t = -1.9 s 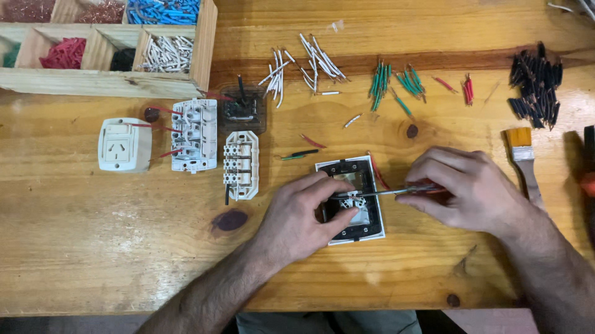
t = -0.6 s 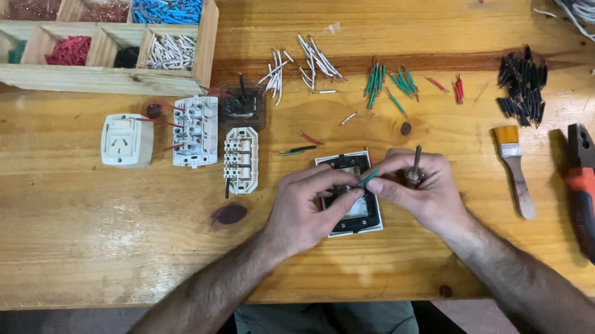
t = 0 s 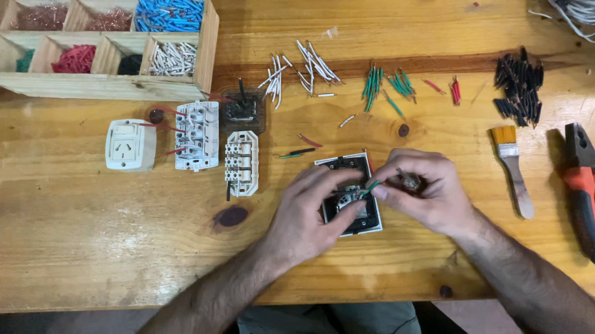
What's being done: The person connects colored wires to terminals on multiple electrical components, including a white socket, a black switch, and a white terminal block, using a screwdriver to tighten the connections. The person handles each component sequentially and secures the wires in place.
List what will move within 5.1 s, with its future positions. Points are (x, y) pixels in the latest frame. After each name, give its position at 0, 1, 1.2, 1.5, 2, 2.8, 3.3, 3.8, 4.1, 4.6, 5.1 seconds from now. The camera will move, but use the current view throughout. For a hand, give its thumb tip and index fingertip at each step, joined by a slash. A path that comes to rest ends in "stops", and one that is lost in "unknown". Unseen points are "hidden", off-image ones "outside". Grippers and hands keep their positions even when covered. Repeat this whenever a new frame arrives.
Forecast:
orange-handled screwdriver: (409, 180) (410, 158) (417, 145) (410, 145) (404, 145) (353, 145) (399, 183) (357, 151) (387, 145) (402, 147) (395, 142)
white socket plate with black back: (349, 196) (349, 196) (349, 196) (349, 196) (350, 196) (346, 216) (343, 217) (347, 221) (344, 232) (351, 213) (318, 211)
short green wire: (370, 188) (363, 144) (363, 144) (363, 144) (363, 144) (316, 143) (300, 151) stops
short red wire: (370, 163) (370, 163) (370, 163) (370, 163) (370, 163) (370, 163) (370, 166) (319, 143) stops
short black wire: (340, 193) (323, 158) (289, 141) (302, 141) hidden hidden (320, 134) stops
left hand: (360, 199)/(363, 178) (336, 163)/(338, 148) (303, 142)/(300, 131) (312, 149)/(310, 140) (343, 165)/(347, 153) (333, 194)/(342, 188) (333, 199)/(342, 191) (340, 209)/(350, 202) (343, 244)/(362, 210) (337, 240)/(357, 204) (312, 252)/(291, 208)
right hand: (371, 194)/(371, 190) (376, 167)/(376, 158) (399, 151)/(401, 143) (400, 146)/(404, 138) (387, 145)/(387, 128) (341, 142)/(337, 132) (389, 194)/(387, 175) (342, 152)/(340, 142) (358, 146)/(362, 139) (373, 142)/(373, 140) (363, 144)/(365, 142)

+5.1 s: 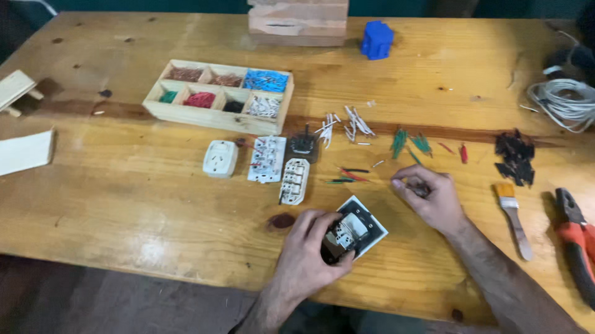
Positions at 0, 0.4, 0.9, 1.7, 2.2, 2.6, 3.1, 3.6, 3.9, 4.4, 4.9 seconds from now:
orange-handled screwdriver: (416, 186) (413, 188) (416, 190) (417, 196) (417, 197) (414, 199) (412, 205) (413, 200) (438, 184) (421, 189) (418, 193)
white socket plate with black back: (351, 232) (236, 213) (214, 198) (210, 202) (205, 201) (208, 205) stops
cream terminal block: (294, 181) (294, 181) (294, 181) (294, 181) (294, 181) (294, 181) (297, 184) (337, 183) (405, 183) (387, 204) (366, 194)
left hand: (350, 253)/(339, 215) (219, 219)/(222, 195) (197, 197)/(204, 193) (231, 211)/(184, 198) (229, 208)/(178, 197) (256, 211)/(235, 198) (304, 194)/(285, 177) (339, 195)/(333, 166) (412, 201)/(416, 168) (389, 211)/(388, 177) (380, 205)/(379, 178)
right hand: (392, 185)/(393, 184) (388, 183)/(390, 182) (393, 186)/(395, 184) (395, 193)/(397, 192) (394, 194)/(396, 192) (394, 197)/(395, 193) (393, 202)/(393, 197) (399, 205)/(397, 189) (422, 189)/(415, 185) (404, 193)/(397, 189) (420, 202)/(413, 194)

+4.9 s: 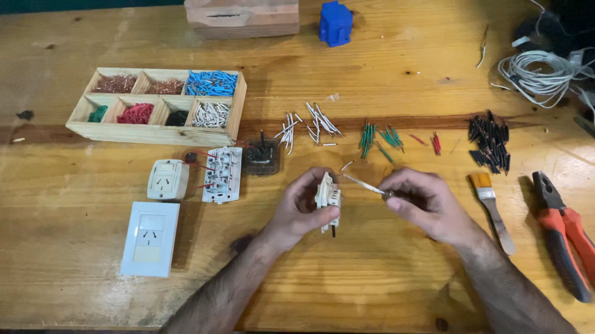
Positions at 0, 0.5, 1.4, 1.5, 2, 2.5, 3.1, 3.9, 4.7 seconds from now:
orange-handled screwdriver: (383, 193) (382, 209) (383, 205) (384, 207) (383, 204) (382, 204) (381, 205) (372, 207) (379, 207)
cream terminal block: (328, 199) (325, 204) (329, 205) (328, 205) (327, 207) (326, 205) (326, 204) (319, 209) (321, 213)
left hand: (340, 215)/(339, 181) (337, 219)/(340, 192) (342, 219)/(341, 196) (341, 221)/(341, 196) (341, 217)/(342, 195) (339, 213)/(339, 195) (341, 209)/(341, 189) (306, 185)/(328, 196) (312, 189)/(339, 201)
right hand: (386, 203)/(378, 195) (380, 209)/(383, 212) (377, 215)/(383, 204) (380, 207)/(385, 212) (379, 210)/(385, 209) (380, 207)/(381, 204) (377, 199)/(383, 216) (369, 219)/(370, 205) (377, 219)/(376, 208)

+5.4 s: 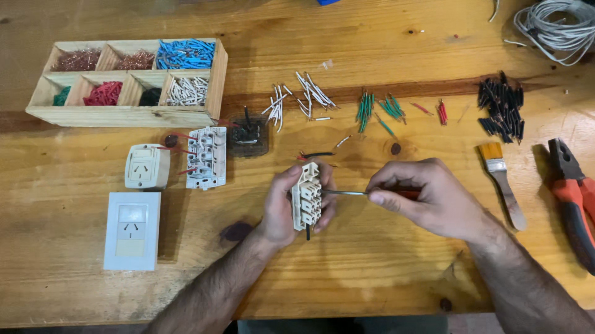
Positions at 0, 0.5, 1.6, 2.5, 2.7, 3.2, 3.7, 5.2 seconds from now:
cream terminal block: (308, 197) (310, 194) (316, 194) (318, 189) (317, 190) (315, 191) (316, 190) (321, 190)
left hand: (297, 167)/(326, 181) (302, 170)/(324, 178) (311, 173)/(321, 182) (316, 168)/(318, 181) (314, 168)/(318, 183) (307, 168)/(320, 181) (309, 167)/(325, 180) (317, 172)/(326, 178)
right hand: (369, 196)/(368, 195) (370, 197)/(371, 190) (367, 196)/(375, 194) (368, 194)/(377, 187) (378, 183)/(380, 190) (370, 196)/(377, 184) (371, 186)/(378, 194) (368, 192)/(376, 184)

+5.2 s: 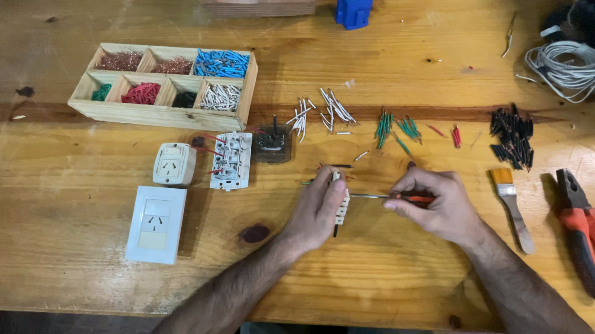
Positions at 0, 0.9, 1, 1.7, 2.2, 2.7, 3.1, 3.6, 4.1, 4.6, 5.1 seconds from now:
orange-handled screwdriver: (392, 197) (393, 198) (392, 198) (393, 202) (390, 202) (391, 202) (390, 201) (391, 203) (390, 201) (385, 205) (384, 208)
left hand: (339, 182)/(345, 188) (335, 174)/(340, 185) (334, 174)/(340, 186) (340, 178)/(343, 188) (338, 178)/(342, 188) (333, 177)/(342, 189) (335, 178)/(340, 188) (337, 178)/(342, 189) (331, 174)/(339, 188) (323, 168)/(336, 182) (329, 169)/(337, 185)
right hand: (386, 205)/(393, 197) (390, 200)/(392, 196) (390, 201)/(392, 197) (390, 198)/(391, 203) (382, 211)/(393, 203) (383, 210)/(394, 204) (388, 197)/(396, 210) (395, 190)/(403, 214) (384, 207)/(395, 198) (385, 201)/(387, 206) (384, 199)/(394, 215)

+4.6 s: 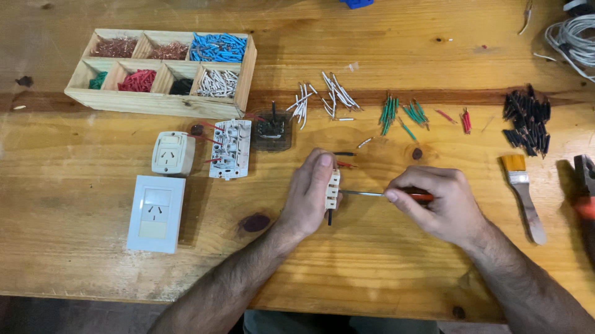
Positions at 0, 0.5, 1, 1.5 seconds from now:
right hand: (387, 191)/(389, 196) (386, 189)/(397, 206) (384, 191)/(391, 217) (383, 200)/(387, 217)

